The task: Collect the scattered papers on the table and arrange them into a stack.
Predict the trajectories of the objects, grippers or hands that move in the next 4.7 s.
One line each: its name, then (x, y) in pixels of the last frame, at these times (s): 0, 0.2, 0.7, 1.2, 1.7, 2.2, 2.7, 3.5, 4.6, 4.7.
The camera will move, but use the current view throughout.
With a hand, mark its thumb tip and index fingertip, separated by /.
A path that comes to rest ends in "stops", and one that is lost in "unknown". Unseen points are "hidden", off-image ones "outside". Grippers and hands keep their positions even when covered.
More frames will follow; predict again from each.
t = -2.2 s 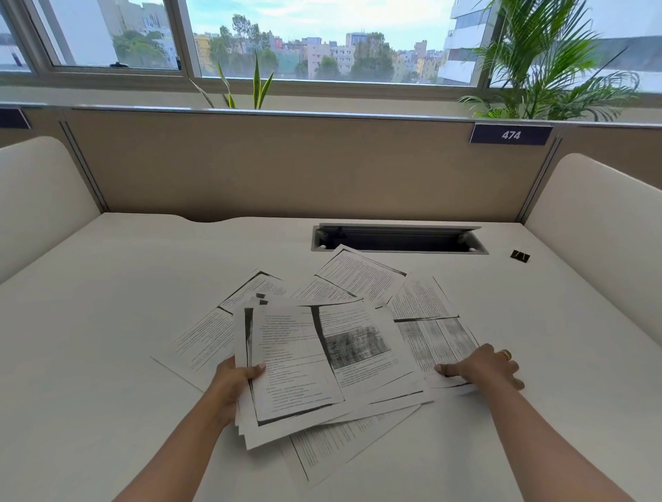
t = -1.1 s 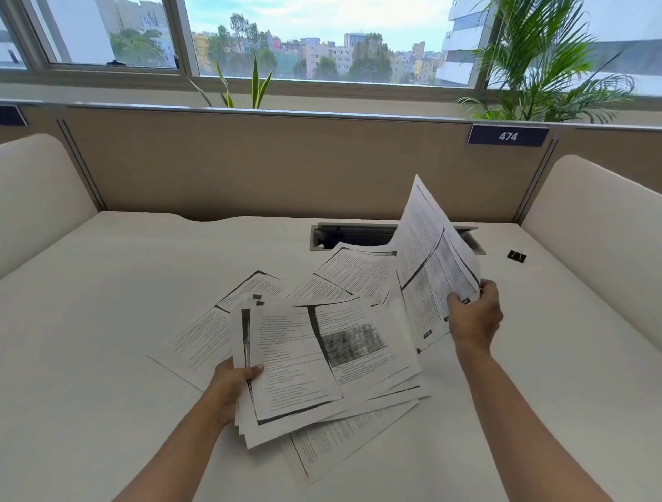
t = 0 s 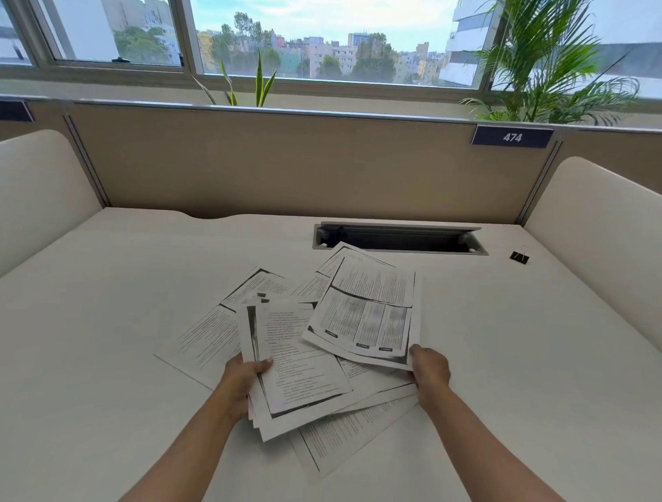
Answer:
stack of printed papers: (321, 373) (317, 375) (315, 389) (342, 373) (332, 359) (343, 343) (346, 296) (347, 319) (388, 336) (392, 337)
printed sheet with tables: (367, 308) (364, 311) (349, 322) (331, 328) (330, 317) (344, 312) hidden hidden hidden hidden
printed paper sheet: (217, 329) (217, 329) (217, 329) (217, 329) (217, 329) (217, 329) (217, 329) (217, 329) (233, 330) (233, 330)
left hand: (274, 366)/(275, 352) (276, 364)/(276, 352) (282, 354)/(283, 348) (287, 355)/(289, 347) (279, 346)/(282, 335) (282, 345)/(285, 328) (278, 327)/(277, 301) (284, 340)/(285, 315) (286, 363)/(266, 326) (292, 371)/(266, 328)
right hand: (414, 348)/(408, 359) (383, 365)/(386, 371) (323, 379)/(325, 383) (295, 393)/(299, 406) (386, 332)/(389, 334) (412, 314)/(415, 312) (419, 301)/(426, 293) (399, 331)/(404, 319) (442, 348)/(443, 345) (444, 351)/(446, 346)

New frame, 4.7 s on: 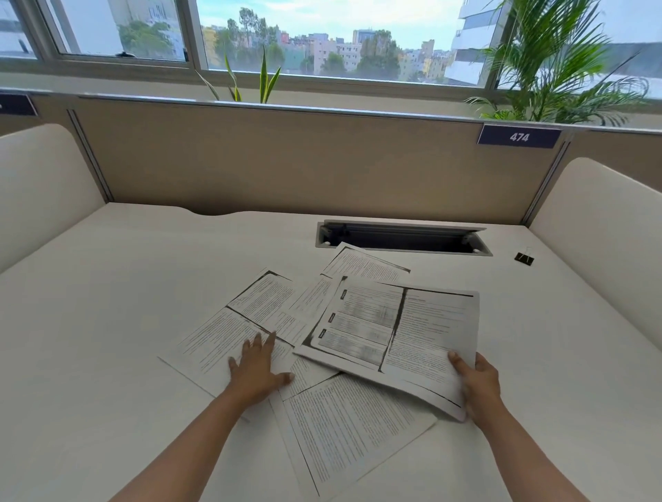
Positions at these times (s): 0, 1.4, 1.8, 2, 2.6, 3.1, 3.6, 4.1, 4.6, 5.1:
stack of printed papers: (395, 337) (399, 340) (398, 341) (397, 341) (391, 338) (384, 381) (389, 380) (394, 366) (384, 365) (384, 367)
printed paper sheet: (236, 329) (241, 323) (228, 316) (234, 314) (270, 267) (329, 339) (329, 346) (337, 350) (344, 338) (335, 349)
left hand: (294, 370)/(268, 327) (262, 356)/(262, 329) (225, 323)/(225, 316) (220, 312)/(222, 307) (253, 294)/(250, 284) (316, 394)/(329, 368) (312, 401)/(328, 394) (277, 359)/(285, 360) (294, 331)/(266, 304) (287, 357)/(273, 328)
right hand: (448, 352)/(449, 348) (450, 357)/(454, 353) (451, 357)/(454, 354) (450, 357)/(453, 353) (442, 354)/(445, 348) (428, 359)/(425, 361) (437, 356)/(427, 360) (438, 357)/(428, 357) (436, 357)/(427, 357) (437, 356)/(429, 351)

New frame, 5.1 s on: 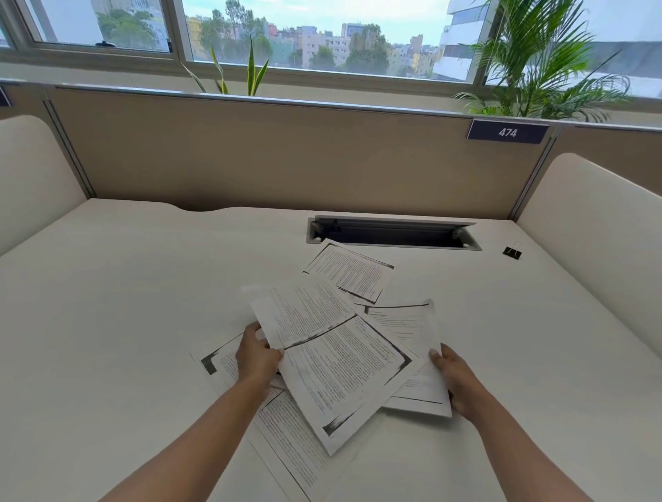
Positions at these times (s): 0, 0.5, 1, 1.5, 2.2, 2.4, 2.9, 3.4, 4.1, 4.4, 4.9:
stack of printed papers: (378, 362) (362, 367) (324, 378) (324, 373) (349, 330) (348, 329) (359, 303) (362, 319) (369, 316) (394, 309) (397, 315)
printed paper sheet: (329, 347) (305, 338) (312, 370) (319, 371) (349, 329) hidden hidden hidden hidden hidden hidden
printed paper sheet: (281, 419) (281, 419) (281, 419) (281, 419) (281, 419) (281, 419) (281, 419) (281, 419) (281, 419) (300, 394) (298, 383)
left hand: (280, 354)/(266, 325) (275, 287)/(287, 261) (301, 301)/(326, 287) (306, 297)/(310, 275) (285, 307)/(292, 309) (285, 317)/(290, 309) (297, 317)/(293, 289) (303, 342)/(302, 305) (288, 331)/(282, 313) (268, 358)/(237, 325) (253, 363)/(215, 335)
right hand: (430, 350)/(422, 346) (430, 347)/(418, 339) (412, 341)/(397, 340) (412, 341)/(398, 341) (430, 334)/(412, 337) (436, 320)/(408, 333) (414, 324)/(415, 306) (406, 344)/(409, 320) (419, 336)/(415, 331) (440, 341)/(436, 333) (440, 344)/(438, 337)

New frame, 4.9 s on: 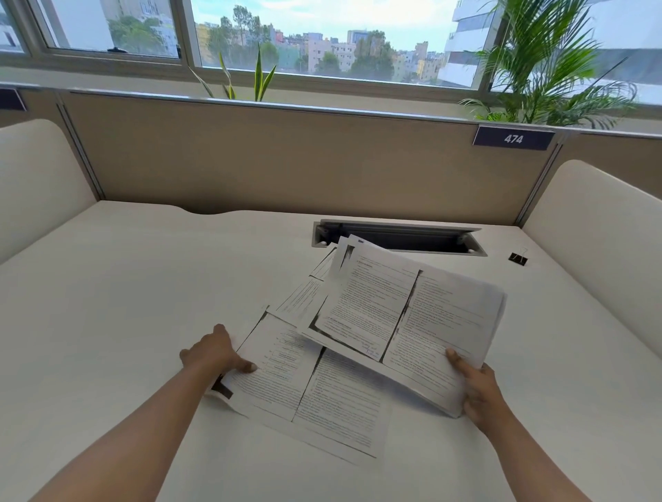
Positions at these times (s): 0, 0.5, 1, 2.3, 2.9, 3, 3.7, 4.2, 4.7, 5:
stack of printed papers: (401, 319) (392, 330) (386, 337) (379, 349) (371, 361) (370, 365) (351, 369) (348, 368) (352, 352) (351, 335)
printed paper sheet: (305, 385) (304, 388) (275, 353) (241, 176) (335, 278) (336, 289) (349, 367) (347, 368) hidden hidden
left hand: (258, 365)/(220, 337) (254, 371)/(226, 354) (198, 335)/(197, 335) (153, 180)/(152, 181) (247, 279)/(251, 277) (249, 285)/(253, 282) (277, 355)/(267, 343) (287, 358)/(268, 332) (279, 335)/(267, 331) (288, 320)/(285, 308)
right hand: (445, 349)/(442, 342) (433, 351)/(435, 347) (434, 362)/(429, 355) (427, 365)/(425, 363) (423, 360)/(415, 353) (426, 354)/(414, 348) (428, 337)/(403, 353) (406, 363)/(402, 356) (418, 364)/(409, 351) (412, 365)/(402, 342)

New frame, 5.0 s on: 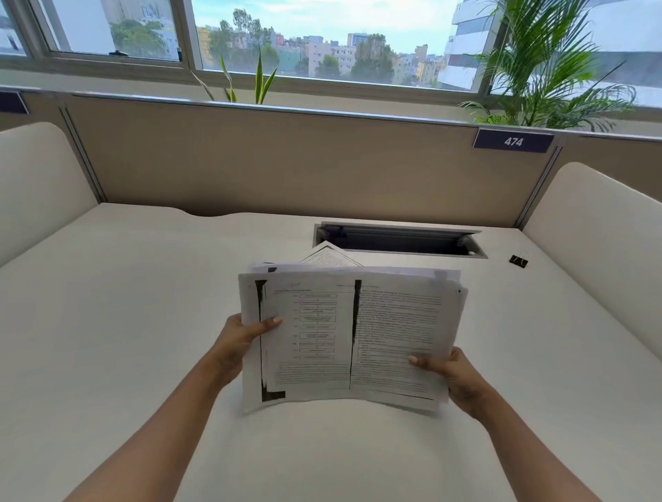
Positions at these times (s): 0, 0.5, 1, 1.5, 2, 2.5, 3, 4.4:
stack of printed papers: (352, 337) (360, 333) (389, 341) (405, 337) (405, 339) (402, 339) (405, 338) (419, 328)
printed paper sheet: (327, 256) (327, 256) (327, 256) (301, 287) (297, 290) (279, 299) (233, 309) (283, 366)
left hand: (288, 322)/(286, 310) (294, 343)/(291, 313) (306, 331)/(302, 344) (285, 348)/(273, 331) (281, 348)/(269, 323) (266, 343)/(269, 336) (267, 345)/(259, 341) (297, 367)/(289, 361)
right hand: (413, 367)/(402, 345) (404, 352)/(407, 329) (438, 360)/(434, 353) (447, 357)/(446, 352) (448, 360)/(447, 352) (445, 358)/(444, 354) (447, 360)/(447, 354) (451, 353)/(451, 351)

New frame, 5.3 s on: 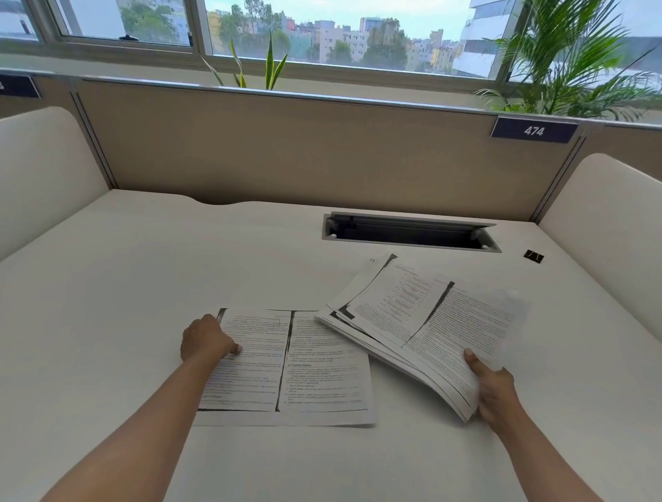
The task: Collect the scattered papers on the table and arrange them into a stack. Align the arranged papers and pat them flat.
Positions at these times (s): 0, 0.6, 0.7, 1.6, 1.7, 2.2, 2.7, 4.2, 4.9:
stack of printed papers: (427, 323) (426, 324) (425, 324) (410, 334) (404, 338) (374, 358) (360, 356) (368, 314) (369, 313)
printed paper sheet: (283, 364) (286, 362) (286, 361) (274, 249) (306, 268) (348, 342) (359, 348) hidden hidden
left hand: (244, 350)/(214, 331) (243, 354)/(205, 339) (244, 354)/(218, 341) (211, 267)/(204, 266) (237, 276)/(232, 270) (276, 319)/(281, 315) (290, 330)/(297, 326) (305, 305)/(303, 283) (282, 253)/(281, 269)
right hand: (464, 351)/(462, 345) (463, 348)/(463, 345) (463, 349)/(463, 343) (454, 356)/(454, 351) (447, 356)/(445, 353) (451, 346)/(427, 356) (445, 345)/(417, 354) (434, 324)/(433, 308) (500, 268)/(453, 284)

